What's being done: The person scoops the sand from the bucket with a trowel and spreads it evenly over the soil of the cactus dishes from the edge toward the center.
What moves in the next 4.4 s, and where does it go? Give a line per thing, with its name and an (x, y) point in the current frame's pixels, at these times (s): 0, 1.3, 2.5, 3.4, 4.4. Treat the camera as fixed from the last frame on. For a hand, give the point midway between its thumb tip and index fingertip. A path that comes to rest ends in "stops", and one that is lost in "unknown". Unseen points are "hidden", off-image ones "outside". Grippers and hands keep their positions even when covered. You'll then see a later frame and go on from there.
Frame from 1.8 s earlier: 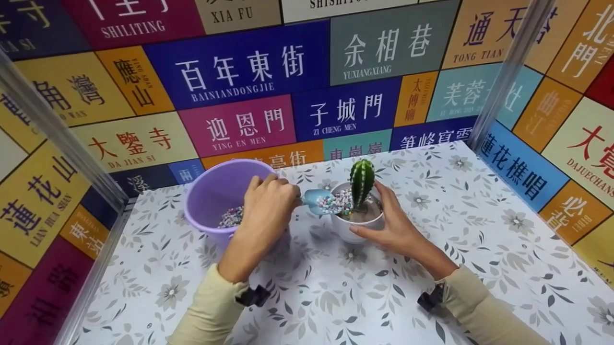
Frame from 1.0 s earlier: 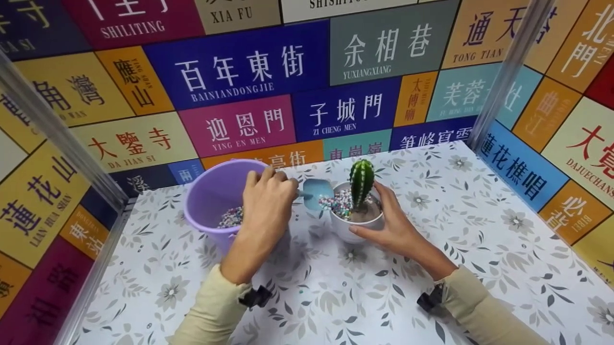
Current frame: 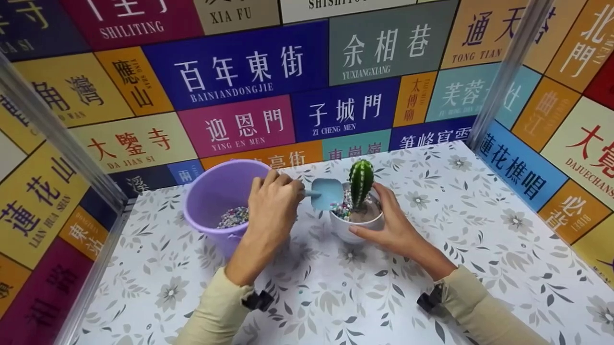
light blue trowel: (320, 194) (298, 181) (236, 184) (240, 194) (231, 220)
left hand: (308, 185) (283, 181) (224, 186) (227, 191) (225, 210)

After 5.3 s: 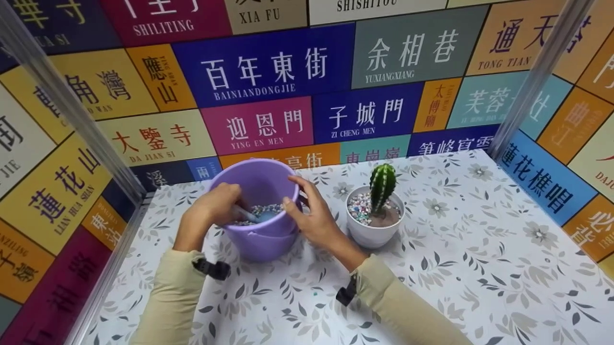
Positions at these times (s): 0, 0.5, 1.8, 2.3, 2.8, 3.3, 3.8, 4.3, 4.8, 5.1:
light blue trowel: (253, 216) (261, 210) (262, 197) (259, 194) (261, 189) (273, 190) (293, 193) (313, 195) (328, 203) (336, 206)
left hand: (257, 211) (253, 207) (248, 197) (246, 196) (247, 193) (259, 193) (278, 195) (301, 196) (316, 201) (324, 203)
right hand: (293, 183) (293, 183) (294, 182) (298, 182) (310, 199) (339, 219) (385, 217) (414, 194) (400, 193) (395, 200)

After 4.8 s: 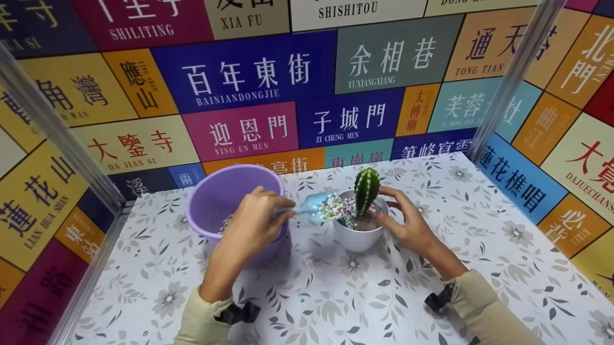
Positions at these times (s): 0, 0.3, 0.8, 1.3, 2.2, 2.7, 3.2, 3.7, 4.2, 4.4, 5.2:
light blue trowel: (313, 208) (321, 211) (321, 215) (320, 217) (319, 217) (315, 217) (315, 216) (319, 215) (324, 215) (323, 215) (317, 212)
right hand: (384, 197) (379, 203) (376, 208) (374, 209) (369, 213) stops

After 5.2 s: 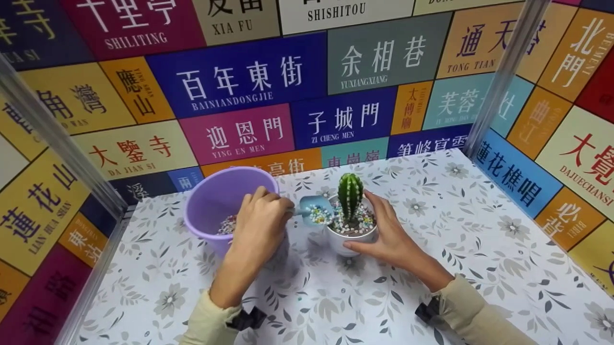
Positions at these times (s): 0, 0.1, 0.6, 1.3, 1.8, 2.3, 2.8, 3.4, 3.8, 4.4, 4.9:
light blue trowel: (311, 211) (312, 211) (315, 212) (310, 208) (309, 210) (315, 218) (323, 224) (320, 224) (319, 222) (321, 220) (319, 215)
left hand: (298, 205) (300, 205) (303, 205) (297, 204) (298, 206) (303, 213) (312, 218) (307, 215) (307, 212) (310, 210) (307, 206)

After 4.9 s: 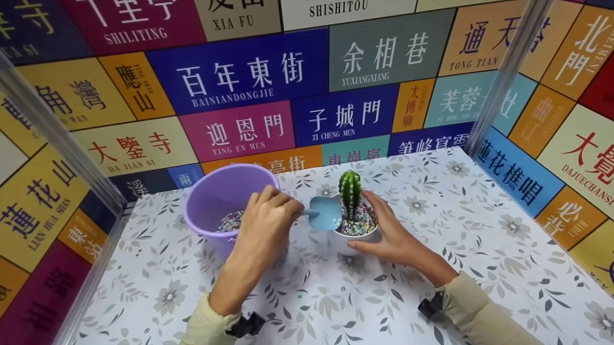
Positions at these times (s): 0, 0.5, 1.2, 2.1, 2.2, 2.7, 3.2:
light blue trowel: (319, 213) (319, 210) (319, 207) (286, 197) (281, 196) (246, 195) (233, 208)
left hand: (308, 204) (308, 201) (305, 200) (273, 199) (265, 198) (229, 198) (214, 195)

